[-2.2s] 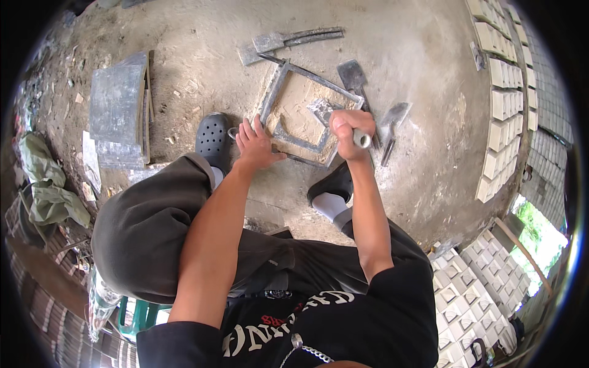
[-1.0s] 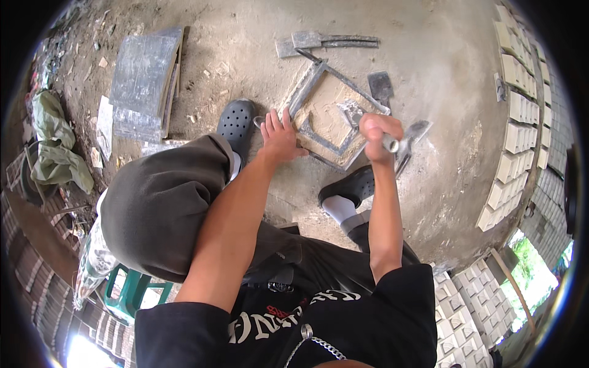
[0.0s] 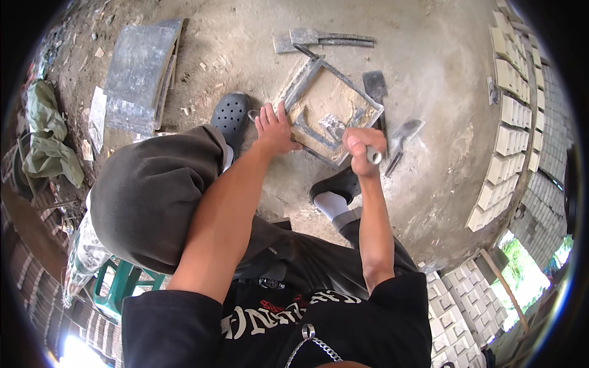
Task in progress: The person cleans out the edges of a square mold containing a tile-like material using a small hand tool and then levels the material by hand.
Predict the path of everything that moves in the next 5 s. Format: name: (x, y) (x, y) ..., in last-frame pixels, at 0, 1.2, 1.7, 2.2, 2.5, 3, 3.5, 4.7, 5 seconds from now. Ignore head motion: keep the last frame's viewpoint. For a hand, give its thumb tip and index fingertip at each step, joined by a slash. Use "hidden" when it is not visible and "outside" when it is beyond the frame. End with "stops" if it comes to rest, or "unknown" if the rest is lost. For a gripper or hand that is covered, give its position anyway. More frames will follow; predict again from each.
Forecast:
metal tamper with pipe handle: (350, 139) (330, 135) (336, 134) (330, 132) (329, 131) (342, 128) (333, 130) (347, 142) (386, 173)
right hand: (351, 140)/(357, 150) (332, 135)/(337, 143) (334, 131)/(338, 140) (331, 128)/(333, 137) (333, 125)/(332, 133) (341, 118)/(337, 128) (331, 121)/(331, 131) (332, 110)/(323, 112) (402, 137)/(393, 146)

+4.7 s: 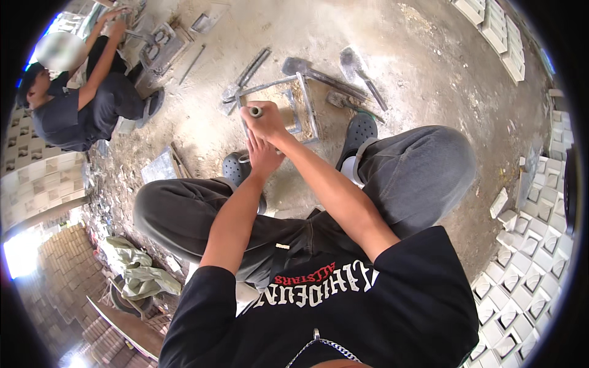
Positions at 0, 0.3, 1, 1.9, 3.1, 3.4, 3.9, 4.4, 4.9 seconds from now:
metal tamper with pipe handle: (265, 115) (298, 99) (342, 127) (335, 129) stops
green-handled metal scraper: (352, 106) (352, 106) (352, 106) (352, 107) (366, 87) (371, 77) (360, 79) (316, 91) (310, 94)
left hand: (288, 151)/(265, 126) (299, 164)/(274, 134) (305, 150)/(279, 122) (303, 158)/(283, 126) (296, 150)/(252, 131) (296, 148)/(251, 130) (296, 147)/(250, 135) (294, 149)/(251, 136) unknown
right hand: (246, 110)/(247, 116) (295, 72)/(298, 83) (331, 112)/(333, 120) (365, 118)/(370, 111) (392, 67)/(381, 72) (408, 68)/(397, 70) (408, 45)/(386, 60) (311, 55)/(321, 81) (313, 63)/(319, 85)

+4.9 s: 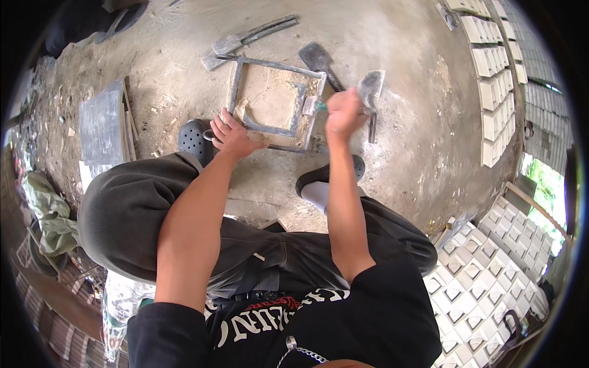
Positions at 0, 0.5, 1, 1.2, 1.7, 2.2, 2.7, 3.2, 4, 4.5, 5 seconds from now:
green-handled metal scraper: (325, 107) (330, 110) (322, 118) (321, 119) (323, 125) (321, 131) (314, 143) (319, 143) (326, 86) (322, 88) (323, 79)
right hand: (358, 88)/(348, 113) (362, 92)/(351, 116) (340, 99)/(334, 124) (348, 100)/(341, 125) (344, 109)/(337, 134) (340, 113)/(330, 136) (329, 128)/(323, 148) (336, 130)/(329, 153) (344, 63)/(337, 87) (342, 68)/(335, 92) (341, 51)/(343, 77)

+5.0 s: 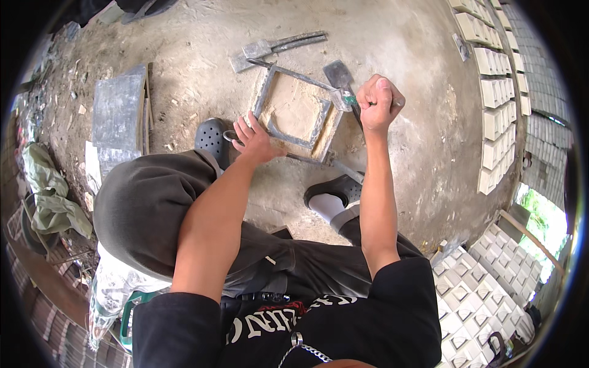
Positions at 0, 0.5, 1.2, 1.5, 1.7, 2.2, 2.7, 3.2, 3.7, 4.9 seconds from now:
green-handled metal scraper: (354, 100) (352, 91) (349, 91) (340, 100) (334, 109) (319, 114) (347, 100) (351, 93) (355, 95) (378, 124)
right hand: (379, 79)/(375, 103) (370, 66)/(372, 92) (365, 71)/(363, 95) (348, 92)/(348, 109) (334, 98)/(336, 111) (299, 117)/(309, 125) (356, 86)/(351, 109) (361, 65)/(359, 90) (364, 73)/(359, 95) (412, 106)/(394, 126)

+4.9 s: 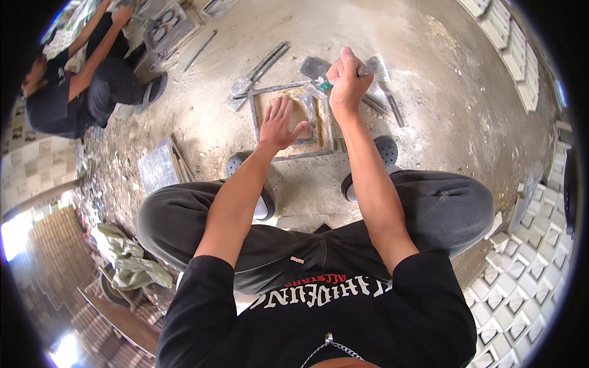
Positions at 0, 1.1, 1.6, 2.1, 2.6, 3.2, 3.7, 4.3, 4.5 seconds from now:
green-handled metal scraper: (329, 86) (290, 88) (286, 87) (311, 75) (323, 90) (311, 102) (314, 108) (312, 124) (308, 127)
left hand: (306, 128)/(287, 99) (300, 163)/(262, 133) (299, 161)/(261, 130) (297, 162)/(259, 131) (299, 160)/(260, 129) stops
right hand: (346, 49)/(346, 78) (281, 75)/(298, 88) (267, 70)/(289, 82) (301, 48)/(311, 68) (324, 59)/(330, 82) (301, 84)/(319, 99) (301, 94)/(322, 104) (298, 119)/(316, 125) (293, 121)/(310, 125)

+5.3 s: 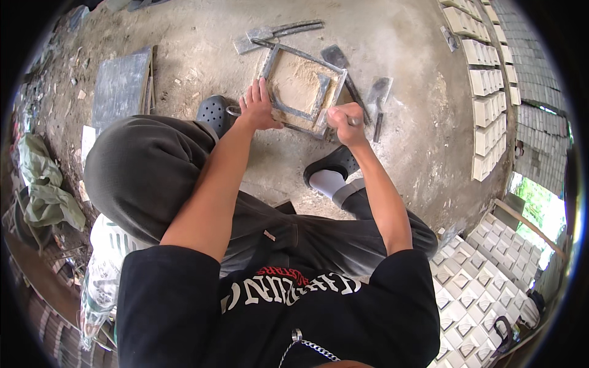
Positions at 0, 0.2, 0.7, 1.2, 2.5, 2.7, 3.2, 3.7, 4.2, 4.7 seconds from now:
green-handled metal scraper: (331, 119) (323, 129) (332, 124) (340, 120) (328, 119) (335, 124) (332, 126) (356, 127) (362, 128) (353, 126)
right hand: (330, 111)/(339, 125) (320, 118)/(329, 129) (330, 114)/(337, 128) (361, 97)/(357, 119) (332, 100)/(329, 121) (345, 106)/(338, 127) (341, 109)/(336, 129) (380, 110)/(373, 132) (390, 108)/(379, 128) (378, 103)/(368, 126)

